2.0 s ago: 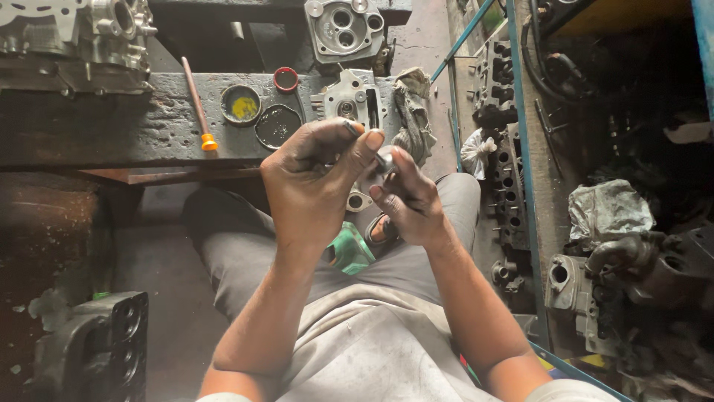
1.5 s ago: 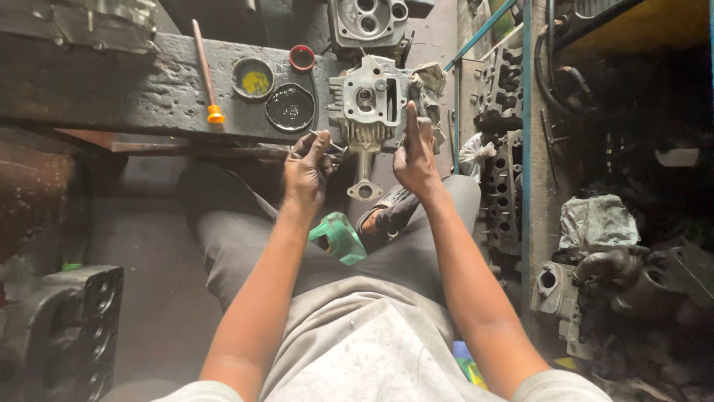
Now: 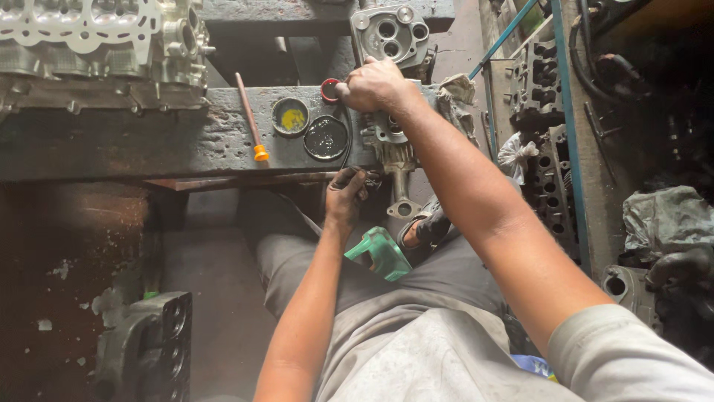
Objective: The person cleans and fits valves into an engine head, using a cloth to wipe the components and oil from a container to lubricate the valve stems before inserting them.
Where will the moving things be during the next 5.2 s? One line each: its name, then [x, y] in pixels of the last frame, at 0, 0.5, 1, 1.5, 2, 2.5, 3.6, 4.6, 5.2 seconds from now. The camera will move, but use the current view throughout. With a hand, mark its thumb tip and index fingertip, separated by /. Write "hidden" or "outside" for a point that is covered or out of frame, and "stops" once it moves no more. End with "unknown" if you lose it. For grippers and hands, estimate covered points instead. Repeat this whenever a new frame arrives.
metal engine valve: [366, 182] [367, 179] [370, 137] [452, 139] [445, 137] [432, 137] [450, 140] [414, 131] [413, 124]
left hand: [362, 175]/[359, 171] [363, 174]/[360, 169] [366, 128]/[358, 120] [443, 133]/[438, 119] [436, 134]/[436, 120] [423, 141]/[427, 124] [444, 161]/[446, 146] [403, 191]/[416, 191] [400, 190]/[414, 192]
right hand: [338, 86]/[355, 93] [343, 86]/[353, 92] [450, 119]/[412, 98] [492, 164]/[471, 141] [480, 161]/[457, 140] [475, 157]/[450, 140] [458, 144]/[485, 104] [422, 134]/[424, 108] [438, 162]/[431, 100]

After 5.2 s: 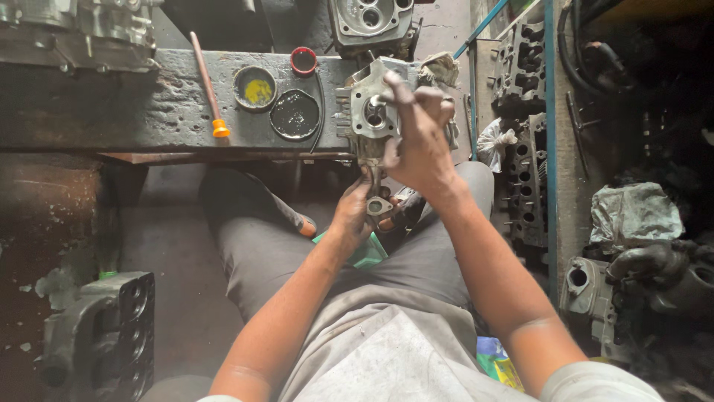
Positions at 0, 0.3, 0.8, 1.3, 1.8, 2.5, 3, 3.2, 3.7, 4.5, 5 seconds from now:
metal engine valve: [375, 106] [375, 106] [375, 106] [383, 87] [392, 66] [374, 83] [361, 96] [355, 101] [304, 124] hidden hidden
dirty grey cloth rag: [442, 76] [442, 76] [442, 76] [442, 91] [474, 95] [427, 133] [397, 143] [393, 144] [468, 89] [436, 106] [436, 106]
left hand: [367, 172]/[382, 175] [363, 171]/[380, 173] [344, 148]/[335, 150] [387, 84]/[381, 61] [412, 76]/[373, 47] [375, 94]/[339, 76] [369, 82]/[371, 80] [341, 69]/[345, 74] [307, 119]/[312, 109] [335, 190]/[337, 182] [335, 188]/[338, 181]
right hand: [402, 146]/[392, 76] [423, 128]/[417, 73] [436, 121]/[432, 113] [422, 121]/[435, 110] [427, 104]/[432, 86] [400, 131]/[408, 114] [389, 122]/[386, 111] [389, 122]/[379, 112] [463, 66]/[472, 59] [276, 118]/[252, 99] [272, 118]/[262, 103]

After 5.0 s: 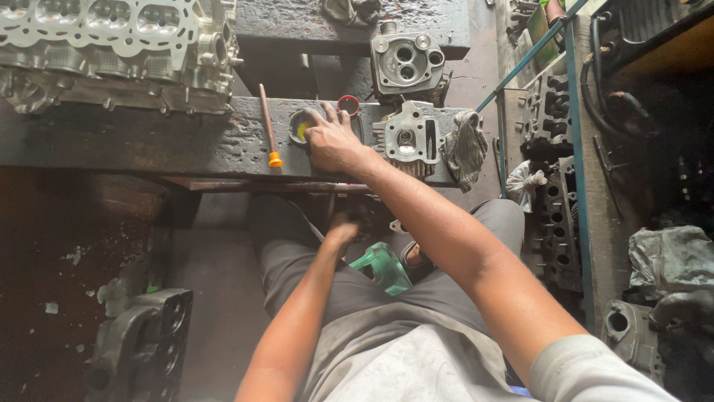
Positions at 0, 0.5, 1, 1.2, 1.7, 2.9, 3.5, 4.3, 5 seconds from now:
metal engine valve: hidden [360, 217] [403, 149] [446, 172] [443, 170] [451, 172] stops
left hand: [367, 221]/[370, 215] [356, 212]/[357, 209] [395, 144]/[393, 123] [431, 162]/[433, 141] [436, 164]/[435, 150] [447, 164]/[439, 153] [448, 163]/[440, 154] [441, 158]/[433, 154] [445, 155]/[434, 157]
right hand: [319, 155]/[312, 142] [339, 142]/[315, 115] [433, 233]/[440, 146] [428, 238]/[475, 161] [432, 241]/[466, 175] [425, 224]/[469, 169] [428, 217]/[471, 171] [425, 216]/[464, 168] [431, 217]/[455, 164]

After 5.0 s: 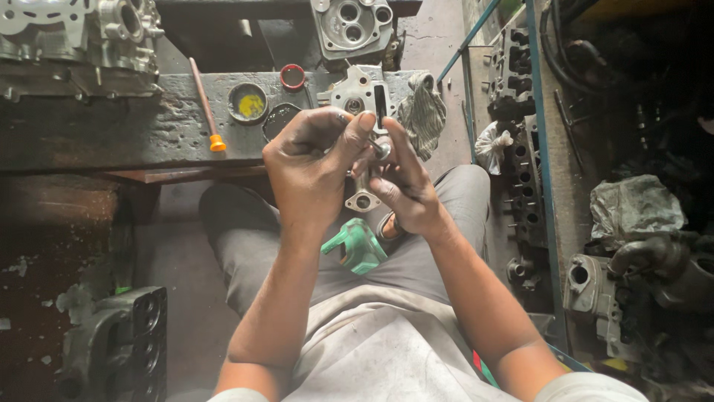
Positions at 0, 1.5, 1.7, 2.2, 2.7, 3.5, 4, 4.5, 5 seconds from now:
metal engine valve: [371, 142] [325, 184] [332, 179] [335, 182] [321, 192] [328, 109] [335, 107] [273, 99] [295, 78]
dirty grey cloth rag: [422, 114] [422, 114] [422, 114] [422, 114] [422, 114] [422, 114] [422, 114] [414, 103] [409, 97]
left hand: [364, 119]/[355, 122] [316, 175]/[315, 176] [324, 177]/[325, 175] [330, 176]/[331, 175] [314, 179]/[314, 178] [308, 98]/[304, 79] [325, 104]/[323, 78] [270, 93]/[267, 89] [296, 93]/[278, 76]
right hand: [376, 189]/[392, 129] [296, 50]/[303, 60] [294, 54]/[314, 65] [297, 66]/[320, 73] [292, 61]/[297, 55] [414, 123]/[371, 95] [411, 121]/[367, 101] [411, 106]/[418, 81] [413, 100]/[415, 95]

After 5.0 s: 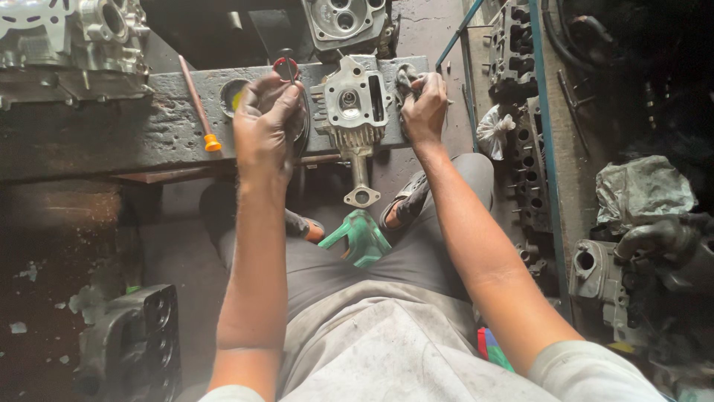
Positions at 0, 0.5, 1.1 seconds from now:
metal engine valve: [290, 74] [264, 52] [276, 57]
left hand: [292, 89]/[273, 72] [275, 57]/[259, 49] [282, 64]/[273, 54]

